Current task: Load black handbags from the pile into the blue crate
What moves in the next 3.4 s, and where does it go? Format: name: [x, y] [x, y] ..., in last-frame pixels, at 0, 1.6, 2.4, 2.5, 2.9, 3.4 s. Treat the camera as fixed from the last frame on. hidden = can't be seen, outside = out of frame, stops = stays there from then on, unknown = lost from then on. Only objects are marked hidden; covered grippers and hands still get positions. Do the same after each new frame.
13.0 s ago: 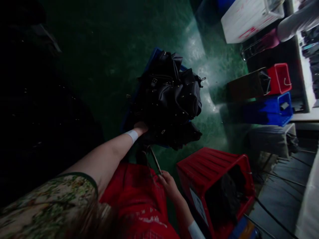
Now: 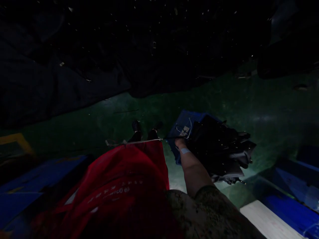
blue plastic crate: hidden [230, 155] [201, 151] [201, 151] [203, 156] [203, 156]
thin pull strap with white cord: hidden [169, 132] [119, 125] [131, 138] [146, 204] outside

